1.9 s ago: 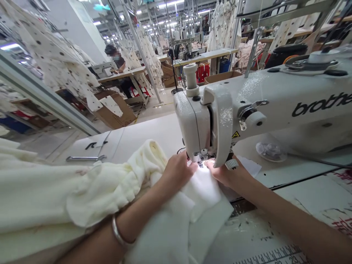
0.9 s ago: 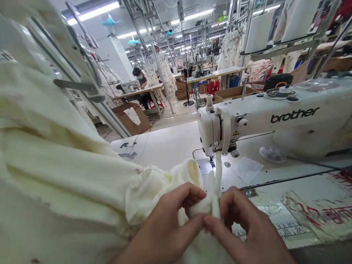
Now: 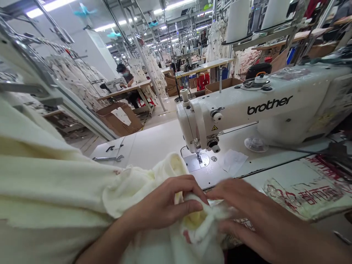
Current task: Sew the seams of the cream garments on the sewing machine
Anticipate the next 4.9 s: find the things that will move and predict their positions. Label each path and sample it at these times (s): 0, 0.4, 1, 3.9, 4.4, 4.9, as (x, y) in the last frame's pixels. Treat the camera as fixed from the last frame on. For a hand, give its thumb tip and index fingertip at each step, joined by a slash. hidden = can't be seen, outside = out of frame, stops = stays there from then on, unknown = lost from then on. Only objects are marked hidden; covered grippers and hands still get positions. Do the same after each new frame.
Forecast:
cream garment: (132, 202) (137, 199) (145, 196) (140, 180) (139, 178) (134, 200)
left hand: (201, 203)/(206, 205) (228, 209)/(221, 207) (229, 200)/(229, 204) (193, 156)/(194, 156) (192, 157)/(193, 158) (199, 191)/(194, 194)
right hand: (223, 213)/(211, 203) (239, 206)/(230, 209) (245, 206)/(242, 214) (203, 158)/(204, 161) (207, 158)/(205, 159) (219, 185)/(220, 189)

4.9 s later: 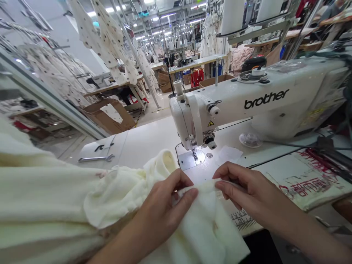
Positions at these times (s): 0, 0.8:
left hand: (195, 190)/(190, 194) (196, 192)/(193, 200)
right hand: (216, 183)/(217, 187) (217, 199)/(224, 201)

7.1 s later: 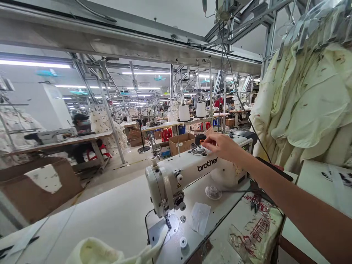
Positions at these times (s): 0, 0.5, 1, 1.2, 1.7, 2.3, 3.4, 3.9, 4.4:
right hand: (200, 145)/(203, 146) (204, 122)/(204, 128) outside outside outside outside outside outside outside

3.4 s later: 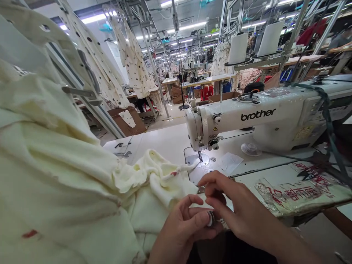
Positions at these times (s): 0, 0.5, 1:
metal bobbin case: (213, 219) (211, 216) outside
right hand: (214, 198)/(203, 190) (220, 223)/(217, 222) outside

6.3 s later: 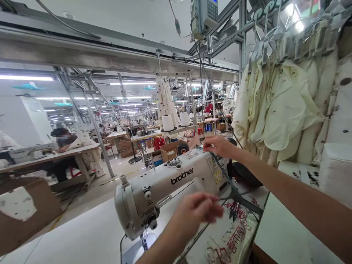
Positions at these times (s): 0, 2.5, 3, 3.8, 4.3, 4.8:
right hand: (202, 152)/(204, 152) (175, 160)/(174, 162) (180, 156)/(175, 160) outside outside outside

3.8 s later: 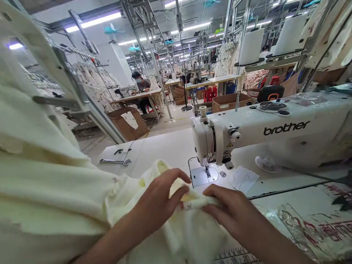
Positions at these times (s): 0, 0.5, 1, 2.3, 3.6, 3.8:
cream garment: (124, 205) (151, 203) (158, 202) (151, 201) (150, 208) (150, 208)
left hand: (186, 187)/(189, 187) (230, 222)/(226, 217) (233, 214)/(234, 217) (231, 208)/(224, 209) (234, 218)/(230, 221) (232, 223)/(233, 224)
right hand: (204, 201)/(202, 207) (244, 224)/(237, 224) (246, 221)/(242, 221) (266, 202)/(262, 207) (268, 213)/(255, 203) (250, 226)/(238, 222)

